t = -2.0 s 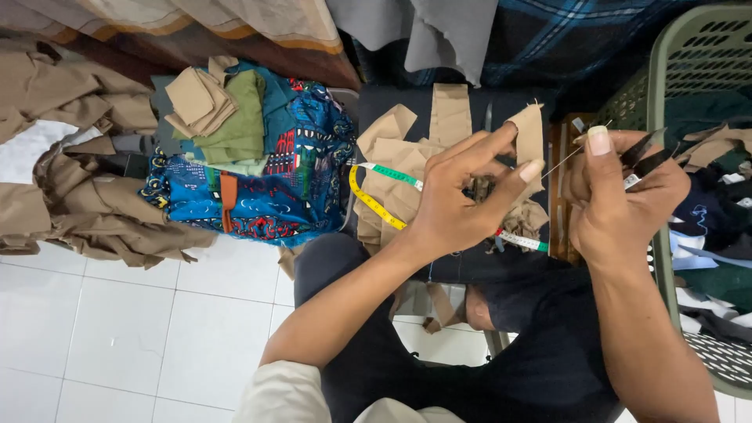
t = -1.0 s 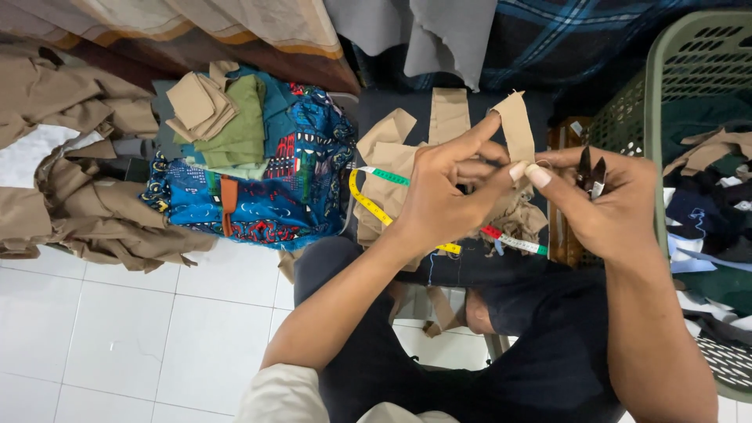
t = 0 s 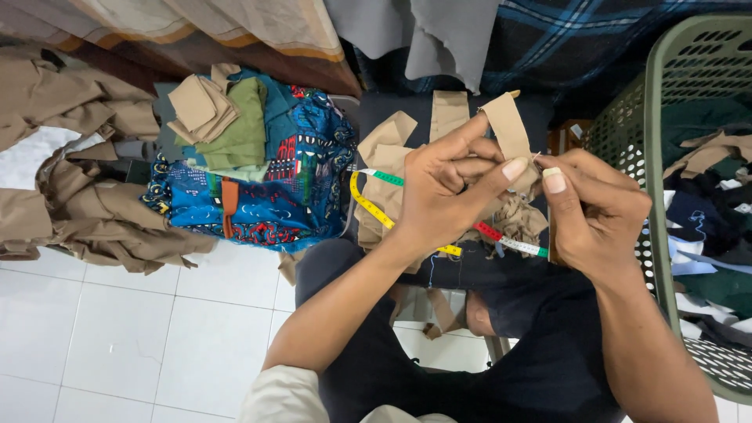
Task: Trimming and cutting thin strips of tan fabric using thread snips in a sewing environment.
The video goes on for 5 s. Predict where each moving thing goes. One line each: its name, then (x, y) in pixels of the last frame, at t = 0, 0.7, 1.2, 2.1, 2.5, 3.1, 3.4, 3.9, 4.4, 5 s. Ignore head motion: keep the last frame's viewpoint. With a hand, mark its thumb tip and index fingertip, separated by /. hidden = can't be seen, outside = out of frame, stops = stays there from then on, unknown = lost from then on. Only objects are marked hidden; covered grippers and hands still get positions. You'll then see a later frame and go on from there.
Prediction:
tan fabric strip: (509, 132) (508, 129) (512, 133) (514, 135) (524, 145) (507, 144) (503, 135) (511, 138) stops
black thread snips: (541, 174) (540, 173) (574, 164) (589, 182) (588, 177) (569, 191) (561, 170) (544, 171) (540, 169) (540, 166)
left hand: (517, 169)/(503, 104) (514, 170)/(493, 105) (516, 176)/(492, 110) (519, 176)/(504, 117) (526, 183)/(529, 144) (507, 161)/(506, 129) (509, 159)/(490, 172) (518, 178)/(500, 118) (515, 173)/(492, 114) (517, 175)/(490, 115)
right hand: (548, 170)/(530, 162) (548, 166)/(529, 165) (575, 166)/(547, 151) (534, 173)/(539, 158) (551, 165)/(537, 162) (521, 184)/(519, 190) (565, 171)/(533, 155) (557, 163)/(541, 205) (553, 164)/(549, 216) (553, 163)/(542, 218)

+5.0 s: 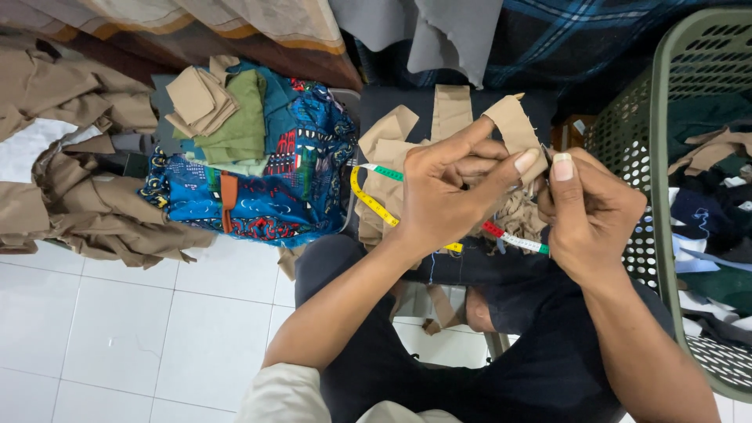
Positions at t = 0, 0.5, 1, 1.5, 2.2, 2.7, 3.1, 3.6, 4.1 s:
black thread snips: (548, 162) (547, 160) (547, 159) (546, 158) (546, 158) (549, 157) (548, 156) (553, 165) (580, 174)
left hand: (525, 171)/(497, 109) (524, 171)/(497, 109) (523, 171)/(492, 110) (522, 169)/(493, 110) (525, 170)/(495, 111) (528, 176)/(506, 118) (527, 175)/(506, 116) (528, 176)/(510, 120) (525, 160)/(522, 159)
right hand: (561, 159)/(548, 215) (563, 157)/(545, 215) (559, 159)/(545, 215) (558, 159)/(546, 213) (557, 156)/(543, 214) (562, 159)/(545, 214) (561, 157)/(546, 216) (572, 157)/(559, 211) (543, 159)/(541, 175)

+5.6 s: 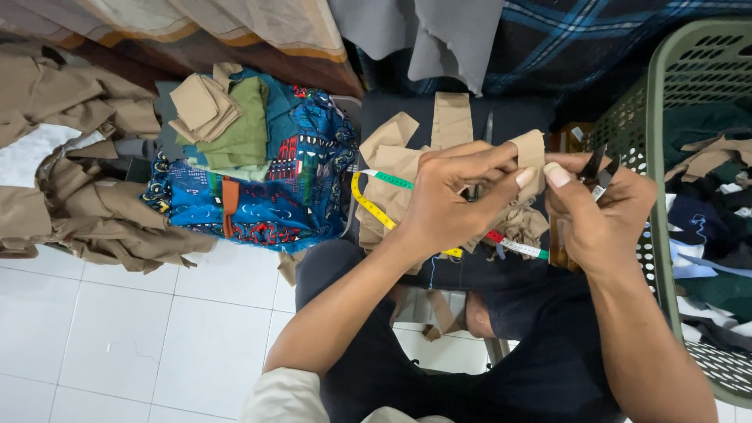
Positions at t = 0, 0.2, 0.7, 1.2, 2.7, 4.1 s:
tan fabric strip: (531, 156) (532, 155) (530, 150) (523, 142) (527, 144) (530, 143)
black thread snips: (597, 174) (600, 175) (615, 157) (587, 174) (582, 188) (618, 175)
left hand: (528, 176)/(531, 146) (529, 181)/(529, 144) (524, 171)/(522, 136) (521, 167)/(519, 132) (522, 169)/(514, 129) (525, 174)/(521, 128)
right hand: (554, 167)/(544, 160) (555, 165)/(546, 170) (573, 158)/(551, 156) (544, 164)/(539, 158) (546, 172)/(538, 177) (570, 161)/(568, 137)

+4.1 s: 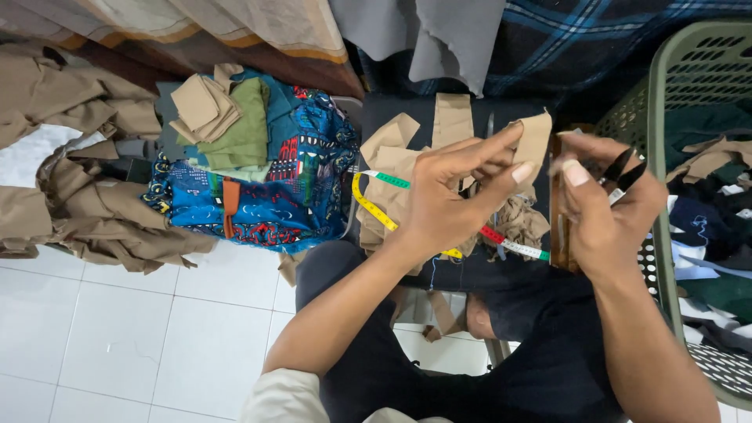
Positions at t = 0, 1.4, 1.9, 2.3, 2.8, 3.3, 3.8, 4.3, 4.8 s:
black thread snips: (620, 176) (605, 184) (620, 180) (619, 178) (619, 176) (603, 182) (606, 180) (605, 180) (616, 173)
left hand: (527, 175)/(523, 129) (525, 170)/(525, 137) (523, 169)/(525, 135) (528, 184)/(523, 126) (527, 174)/(518, 121) (524, 172)/(515, 124) (522, 168)/(516, 127) (529, 181)/(518, 123) (522, 173)/(509, 117)
right hand: (572, 162)/(570, 138) (548, 166)/(548, 157) (566, 155)/(559, 163) (571, 150)/(561, 158) (579, 150)/(572, 155) (551, 162)/(550, 162) (558, 158)/(552, 163) (561, 155)/(552, 164) (575, 151)/(569, 156)

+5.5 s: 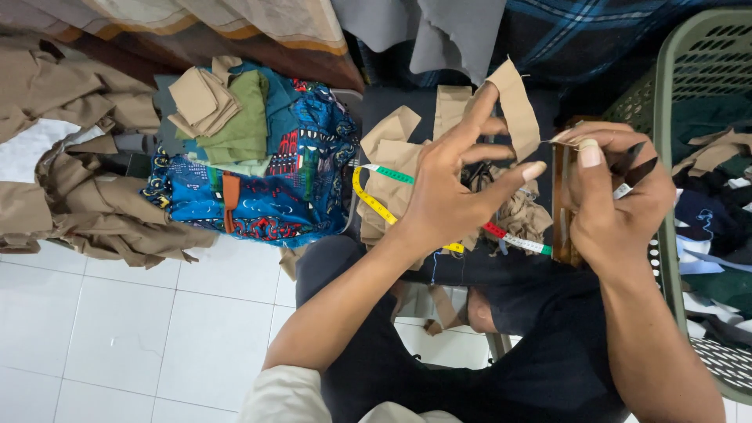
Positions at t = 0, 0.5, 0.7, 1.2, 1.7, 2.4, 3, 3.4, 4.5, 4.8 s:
tan fabric strip: (518, 113) (517, 118) (517, 121) (504, 116) (480, 105) (509, 134) (518, 149) (515, 148) (496, 127) (491, 119)
black thread snips: (630, 170) (644, 153) (648, 145) (662, 142) (663, 142) (657, 146) (668, 139) (664, 138) (587, 176) (571, 178)
left hand: (530, 174)/(494, 86) (523, 168)/(490, 87) (525, 168)/(489, 82) (509, 151)/(473, 79) (489, 131)/(450, 70) (537, 197)/(478, 85) (526, 219)/(502, 99) (526, 217)/(498, 97) (522, 196)/(471, 68) (522, 191)/(459, 57)
right hand: (589, 144)/(579, 149) (600, 137)/(587, 143) (603, 133)/(587, 138) (625, 124)/(614, 131) (617, 125)/(602, 136) (613, 131)/(599, 137) (618, 119)/(609, 126) (615, 118)/(605, 125) (541, 170)/(548, 193) (578, 187)/(542, 161)

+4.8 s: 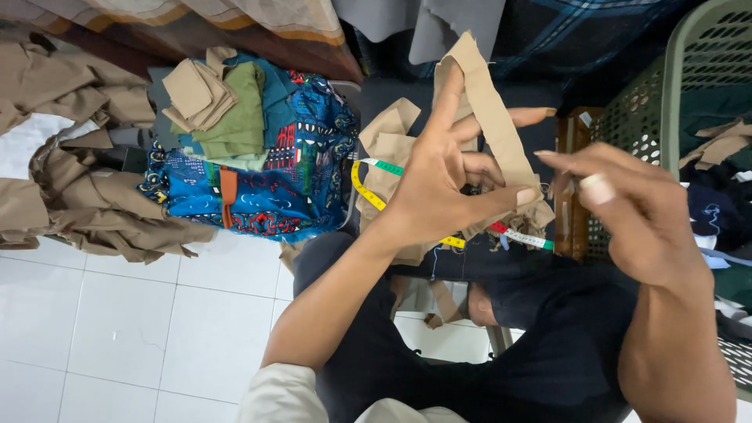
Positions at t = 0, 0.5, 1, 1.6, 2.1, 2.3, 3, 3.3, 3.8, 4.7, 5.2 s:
tan fabric strip: (495, 115) (490, 110) (487, 112) (485, 109) (481, 106) (479, 106) (496, 115) (530, 139) (515, 142) (538, 148) (539, 145)
black thread snips: (577, 176) (548, 181) (548, 180) (549, 179) (547, 171) (546, 171) (575, 166) (593, 179) (571, 188) (562, 172) (562, 168)
left hand: (527, 192)/(460, 48) (527, 183)/(450, 40) (529, 186)/(452, 40) (530, 181)/(452, 42) (527, 176)/(445, 40) (527, 175)/(443, 37) (529, 188)/(466, 49) (530, 210)/(516, 95) (510, 147)/(516, 120) (533, 168)/(526, 140) (535, 172)/(526, 140)
right hand: (585, 186)/(548, 158) (561, 189)/(549, 166) (559, 184)/(548, 165) (560, 178)/(550, 167) (556, 168)/(540, 161) (557, 165)/(536, 182) (588, 162)/(556, 138) (543, 164)/(544, 169) (599, 183)/(539, 150) (577, 165)/(545, 199) (577, 165)/(552, 219)

